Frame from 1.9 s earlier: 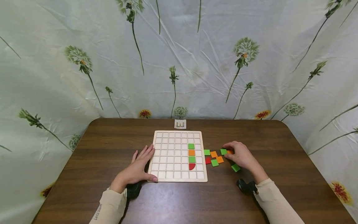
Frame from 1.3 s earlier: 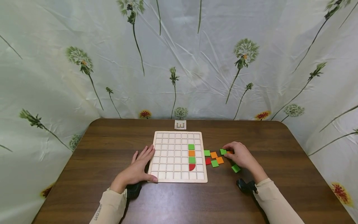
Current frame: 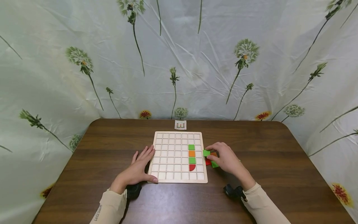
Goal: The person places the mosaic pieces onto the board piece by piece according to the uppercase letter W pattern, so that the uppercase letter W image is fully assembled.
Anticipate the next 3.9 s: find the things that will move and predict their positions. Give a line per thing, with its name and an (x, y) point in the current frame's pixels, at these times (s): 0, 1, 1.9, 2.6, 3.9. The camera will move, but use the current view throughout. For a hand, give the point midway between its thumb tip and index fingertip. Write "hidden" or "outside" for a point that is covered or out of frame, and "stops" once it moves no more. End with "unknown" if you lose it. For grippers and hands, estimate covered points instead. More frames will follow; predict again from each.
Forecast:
green square tile: (206, 153) (192, 160) (187, 165) (185, 167) (185, 168)
right hand: (205, 155) (190, 162) (185, 167) (184, 170) (195, 165)

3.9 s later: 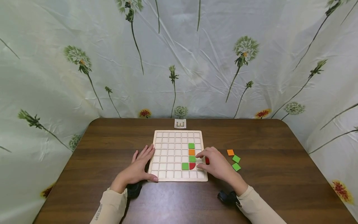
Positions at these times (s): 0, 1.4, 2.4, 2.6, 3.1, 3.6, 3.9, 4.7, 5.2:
orange square tile: hidden (220, 159) (221, 158) (220, 157) (214, 158) (206, 161) (202, 161) (187, 162) (182, 164)
right hand: (195, 164) (218, 160) (220, 159) (219, 158) (213, 159) (205, 163) (200, 163) (185, 163) (180, 166)

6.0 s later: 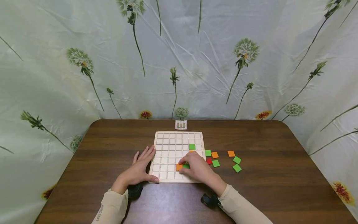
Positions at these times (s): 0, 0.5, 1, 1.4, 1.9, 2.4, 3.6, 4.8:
right hand: (177, 170) (177, 169) (176, 169) (180, 167) (196, 161) (206, 158) (207, 153) (207, 151)

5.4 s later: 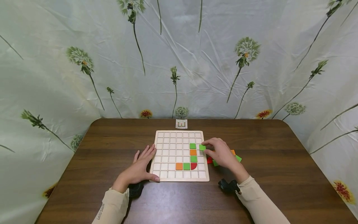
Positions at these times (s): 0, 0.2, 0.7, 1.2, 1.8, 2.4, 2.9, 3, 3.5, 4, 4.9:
green square tile: (202, 147) (199, 148) (191, 150) (184, 154) (180, 158) stops
right hand: (201, 149) (198, 149) (189, 151) (182, 156) (178, 160) (177, 160) (182, 158) (188, 155) (207, 148) (214, 151) (216, 155)

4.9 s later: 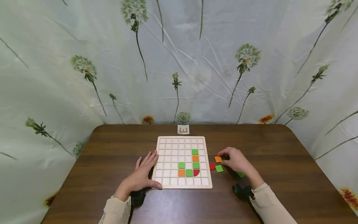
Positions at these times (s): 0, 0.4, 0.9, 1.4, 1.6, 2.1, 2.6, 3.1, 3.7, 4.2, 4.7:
orange square tile: (218, 159) (217, 156) (210, 153) (202, 152) (199, 154) (191, 155) (186, 156) (183, 158) stops
right hand: (218, 161) (217, 157) (210, 155) (201, 154) (198, 155) (190, 156) (184, 157) (182, 158) (181, 158) (182, 158) (193, 154)

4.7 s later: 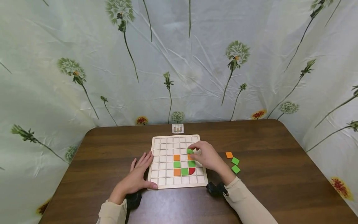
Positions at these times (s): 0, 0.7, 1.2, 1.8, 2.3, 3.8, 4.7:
green square tile: (235, 161) (235, 161) (235, 161) (235, 161) (236, 160) (234, 155) (199, 158)
right hand: (188, 153) (213, 154) (226, 161) (233, 161) (235, 161) (234, 158) (198, 160)

